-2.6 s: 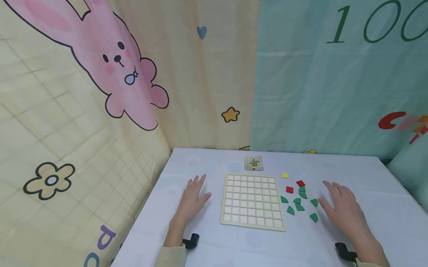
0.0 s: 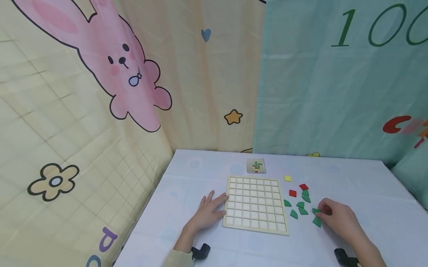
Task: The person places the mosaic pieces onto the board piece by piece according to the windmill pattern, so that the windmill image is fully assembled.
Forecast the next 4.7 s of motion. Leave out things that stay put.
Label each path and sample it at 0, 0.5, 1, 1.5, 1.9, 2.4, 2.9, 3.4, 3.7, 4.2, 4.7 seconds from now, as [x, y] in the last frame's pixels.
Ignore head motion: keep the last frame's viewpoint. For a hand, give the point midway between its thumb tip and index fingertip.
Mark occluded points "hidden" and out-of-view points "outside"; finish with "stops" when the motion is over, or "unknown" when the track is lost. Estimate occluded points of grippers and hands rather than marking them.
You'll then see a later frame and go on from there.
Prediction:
green quarter-circle mosaic piece: [316, 211] [316, 211] [316, 211] [317, 204] [312, 200] [304, 196] [296, 194] [288, 193] [283, 190] [274, 187] [265, 185]
right hand: [317, 214] [320, 213] [319, 213] [315, 202] [310, 201] [302, 198] [294, 195] [287, 192] [283, 189] [273, 186] [265, 184]

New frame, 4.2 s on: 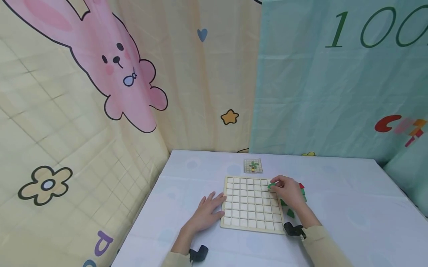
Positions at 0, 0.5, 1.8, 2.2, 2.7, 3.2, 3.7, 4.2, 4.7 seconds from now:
green quarter-circle mosaic piece: [271, 186] [262, 185] [251, 185] stops
right hand: [270, 186] [262, 184] [251, 184] [250, 185] [250, 186] [250, 187] [250, 187] [254, 184] [258, 181]

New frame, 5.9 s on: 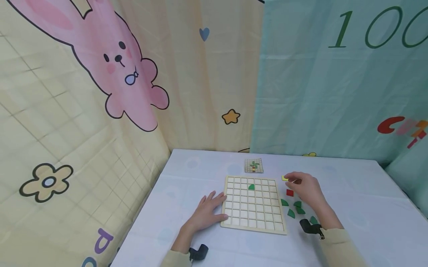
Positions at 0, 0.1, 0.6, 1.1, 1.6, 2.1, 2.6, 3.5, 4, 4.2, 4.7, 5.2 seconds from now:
right hand: [285, 181] [288, 181] [297, 185] [300, 190] [304, 193] [304, 194] [305, 194] [306, 194] [306, 193] [306, 193] [305, 189] [302, 188]

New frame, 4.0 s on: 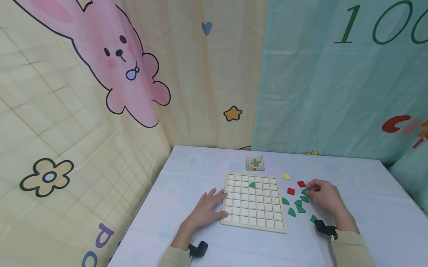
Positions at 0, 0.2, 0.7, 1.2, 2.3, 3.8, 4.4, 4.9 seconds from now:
green quarter-circle mosaic piece: [305, 191] [305, 191] [306, 189] [304, 188] [287, 185] [259, 186] [254, 190] [253, 189]
right hand: [307, 192] [308, 192] [307, 188] [303, 187] [285, 184] [258, 185] [252, 188] [249, 190]

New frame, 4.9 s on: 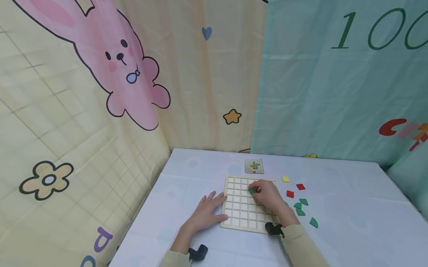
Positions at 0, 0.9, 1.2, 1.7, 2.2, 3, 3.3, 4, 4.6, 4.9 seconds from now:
right hand: [249, 193] [250, 195] [251, 195] [251, 195] [252, 193] [263, 193] [272, 193] [295, 198] [306, 202] [305, 203]

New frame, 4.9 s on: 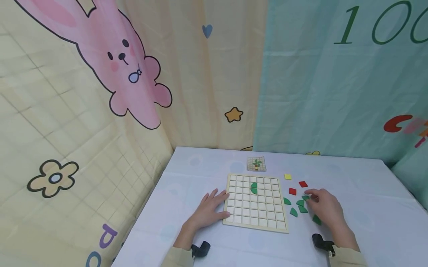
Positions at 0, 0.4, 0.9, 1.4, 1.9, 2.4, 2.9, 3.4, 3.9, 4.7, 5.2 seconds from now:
green quarter-circle mosaic piece: [306, 198] [306, 198] [308, 199] [312, 208] [318, 218] stops
green quarter-circle mosaic piece: [300, 202] [300, 202] [300, 202] [300, 202] [300, 202] [300, 202] [300, 203] [300, 202] [299, 200] [292, 194] [283, 193]
right hand: [308, 200] [307, 201] [308, 202] [308, 203] [308, 203] [300, 203] [301, 204] [301, 205] [300, 201] [291, 194] [282, 192]

